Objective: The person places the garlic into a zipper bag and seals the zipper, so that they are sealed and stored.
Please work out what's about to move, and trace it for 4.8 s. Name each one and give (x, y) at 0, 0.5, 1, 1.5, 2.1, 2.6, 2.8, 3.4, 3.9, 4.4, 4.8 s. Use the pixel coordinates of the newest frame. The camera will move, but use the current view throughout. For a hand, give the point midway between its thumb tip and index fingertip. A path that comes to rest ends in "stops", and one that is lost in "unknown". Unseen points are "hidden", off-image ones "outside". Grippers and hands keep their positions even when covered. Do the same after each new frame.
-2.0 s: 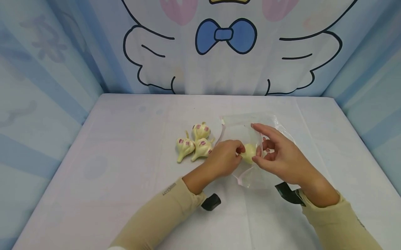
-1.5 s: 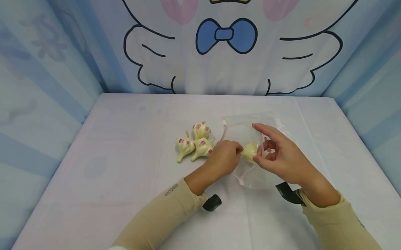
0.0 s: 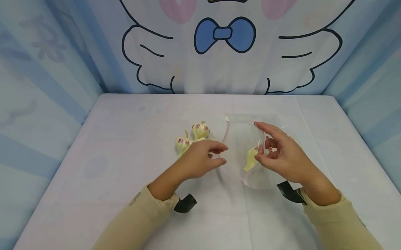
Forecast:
garlic bulb: (184, 145) (184, 145) (185, 146) (185, 145) (185, 144) (182, 138) (182, 136) (189, 135) (211, 141) (221, 149) (231, 153)
left hand: (227, 155) (200, 145) (186, 142) (187, 143) (184, 143) (180, 136) (181, 135) (189, 134) (203, 141) (212, 148) (221, 152)

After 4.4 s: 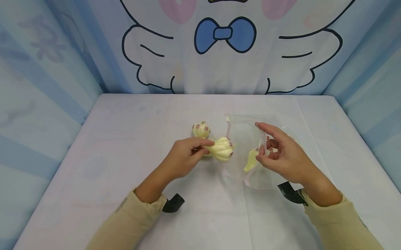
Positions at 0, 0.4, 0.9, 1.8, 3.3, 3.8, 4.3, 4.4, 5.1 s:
garlic bulb: (222, 149) (231, 154) (239, 157) (241, 158) (253, 163) (257, 166) (262, 166) stops
left hand: (212, 148) (222, 152) (229, 155) (231, 156) (242, 159) (249, 164) (246, 162) (243, 161) (215, 150)

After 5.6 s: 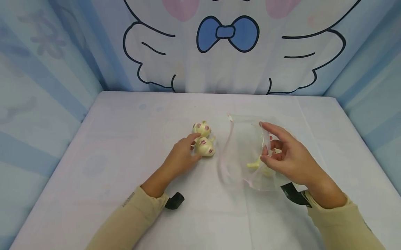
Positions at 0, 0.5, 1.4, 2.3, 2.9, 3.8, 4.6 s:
garlic bulb: (205, 147) (203, 146) (218, 134) (242, 149) (247, 150) (250, 150) (255, 154)
left hand: (202, 144) (197, 144) (207, 138) (229, 151) (235, 149) (241, 150) (248, 156)

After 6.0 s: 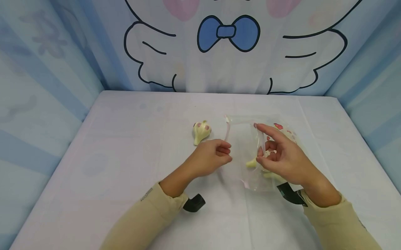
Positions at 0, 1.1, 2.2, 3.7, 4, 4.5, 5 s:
garlic bulb: (202, 131) (202, 129) (205, 129) (234, 146) (236, 144) (243, 145) (248, 146)
left hand: (232, 153) (198, 128) (198, 133) (224, 149) (228, 147) (235, 149) (242, 149)

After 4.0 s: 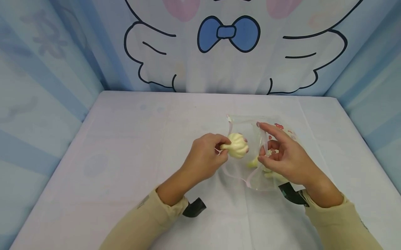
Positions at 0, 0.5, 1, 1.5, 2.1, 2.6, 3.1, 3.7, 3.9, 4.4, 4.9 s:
garlic bulb: (237, 145) (243, 146) (249, 147) (251, 145) stops
left hand: (228, 148) (235, 149) (242, 150) (245, 149) (247, 149) (247, 149) (247, 150) (235, 144) (227, 133) (228, 123) (225, 119)
right hand: (258, 142) (258, 141) (258, 142) (258, 143) (257, 144) (257, 143) (257, 143) (255, 143) (255, 143) (253, 145) (251, 146)

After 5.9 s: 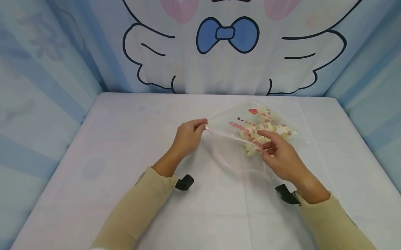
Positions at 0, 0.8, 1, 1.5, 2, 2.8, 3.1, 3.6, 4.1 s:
left hand: (207, 122) (211, 137) (213, 138) (214, 138) (217, 139) (215, 139) (214, 138) (212, 137) (221, 141)
right hand: (260, 142) (262, 137) (252, 137) (224, 138) (220, 141) (224, 141) (228, 142) (232, 144) (233, 143)

